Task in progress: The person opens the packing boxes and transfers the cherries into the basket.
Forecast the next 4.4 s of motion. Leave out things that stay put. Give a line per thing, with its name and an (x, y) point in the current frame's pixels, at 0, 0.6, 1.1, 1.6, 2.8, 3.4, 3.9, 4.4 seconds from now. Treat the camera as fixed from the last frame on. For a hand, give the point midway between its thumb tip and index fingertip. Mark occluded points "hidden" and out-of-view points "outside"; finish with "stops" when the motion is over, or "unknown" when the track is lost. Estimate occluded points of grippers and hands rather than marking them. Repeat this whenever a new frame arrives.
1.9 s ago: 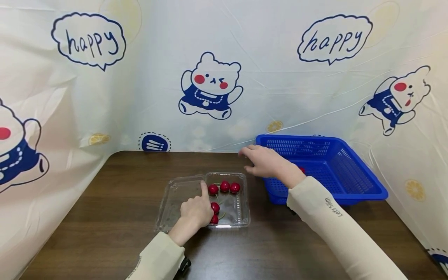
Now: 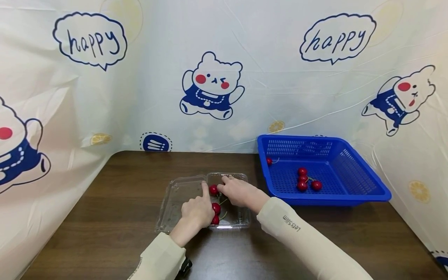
red cherry: hidden hidden hidden hidden hidden hidden (230, 186) (240, 174)
right hand: (218, 194) (217, 198) (215, 199) (217, 200) (218, 202) (218, 199) (222, 189) (230, 178)

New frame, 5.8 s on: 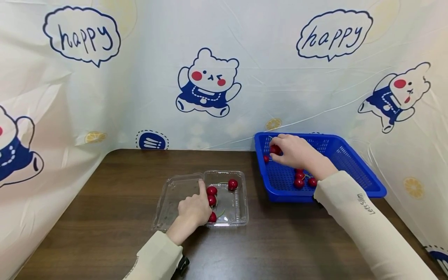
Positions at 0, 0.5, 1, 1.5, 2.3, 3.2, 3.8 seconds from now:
red cherry: (275, 149) (287, 150) (295, 148) (304, 150) (310, 160) (307, 170) (308, 172)
right hand: (265, 152) (277, 153) (285, 152) (293, 153) (300, 164) (298, 173) (298, 176)

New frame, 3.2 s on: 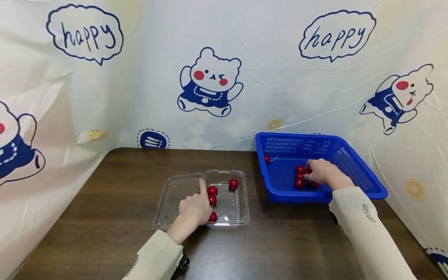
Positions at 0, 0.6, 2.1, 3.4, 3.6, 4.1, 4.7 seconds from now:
red cherry: (308, 170) (309, 172) (315, 183) stops
right hand: (299, 174) (299, 176) (298, 171) (273, 155) (264, 155) (245, 162) (233, 166)

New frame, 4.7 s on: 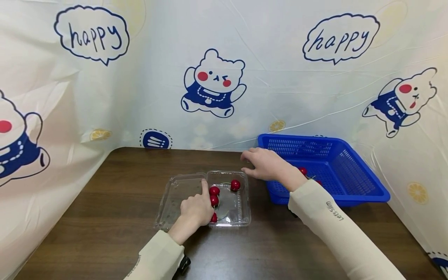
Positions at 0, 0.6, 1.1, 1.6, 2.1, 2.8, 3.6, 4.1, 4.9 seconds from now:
right hand: (235, 167) (223, 181) (219, 189) (213, 197) (209, 201) (205, 203) (213, 205) stops

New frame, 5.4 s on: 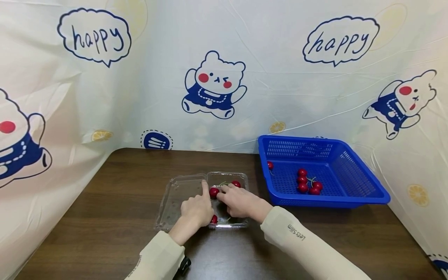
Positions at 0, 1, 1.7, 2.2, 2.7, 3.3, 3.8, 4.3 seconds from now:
red cherry: hidden hidden (242, 173) (255, 160) (268, 156) (295, 153) (304, 153) (311, 159)
right hand: (218, 205) (221, 192) (233, 177) (244, 164) (258, 160) (284, 156) (294, 155) (300, 163)

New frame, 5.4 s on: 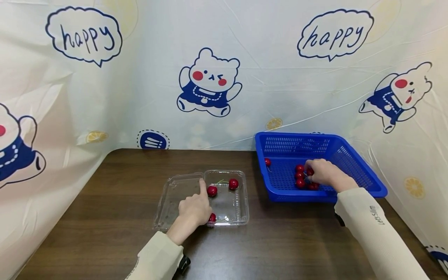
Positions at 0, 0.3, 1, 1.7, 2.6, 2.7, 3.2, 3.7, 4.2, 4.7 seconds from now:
red cherry: (310, 170) (310, 172) (308, 183) stops
right hand: (300, 175) (300, 176) (300, 175) (299, 172) (287, 163) (284, 162) (263, 164) (240, 168) (219, 183) (209, 201)

